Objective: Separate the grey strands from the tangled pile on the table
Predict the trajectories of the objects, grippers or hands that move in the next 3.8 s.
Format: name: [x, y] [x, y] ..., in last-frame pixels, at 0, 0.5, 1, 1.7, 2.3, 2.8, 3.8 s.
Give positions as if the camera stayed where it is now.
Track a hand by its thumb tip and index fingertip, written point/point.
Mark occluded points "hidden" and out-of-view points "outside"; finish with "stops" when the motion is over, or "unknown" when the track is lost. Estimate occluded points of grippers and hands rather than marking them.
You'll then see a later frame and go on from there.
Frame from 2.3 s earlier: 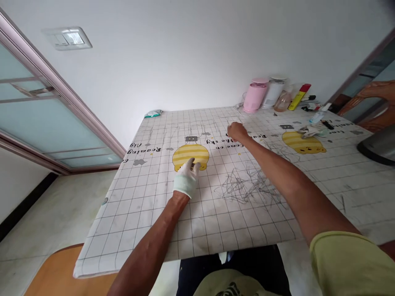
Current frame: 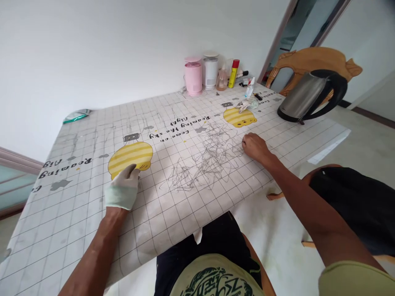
thin grey strand: [242, 143] [240, 136] [175, 139] [162, 157] [162, 155] [161, 155] [154, 166]
left hand: [136, 170]/[136, 166] [134, 168]/[135, 163] [148, 153]/[155, 151] [146, 162]/[154, 163] [131, 154]/[147, 161] [127, 155]/[144, 158] [144, 161]/[152, 165]
right hand: [245, 143]/[243, 146] [241, 137]/[241, 137] [176, 140]/[178, 141] [161, 154]/[164, 156] [161, 153]/[166, 155] [160, 153]/[165, 154] [157, 161]/[156, 161]

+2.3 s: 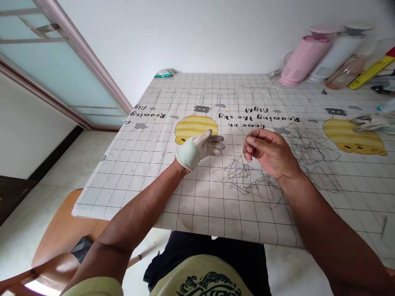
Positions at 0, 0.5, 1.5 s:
thin grey strand: [245, 141] [245, 140] [227, 149]
left hand: [213, 125]/[221, 140] [208, 124]/[218, 134] [222, 139]/[223, 145]
right hand: [247, 139]/[250, 143] [247, 138]/[248, 142] [236, 145]/[233, 144]

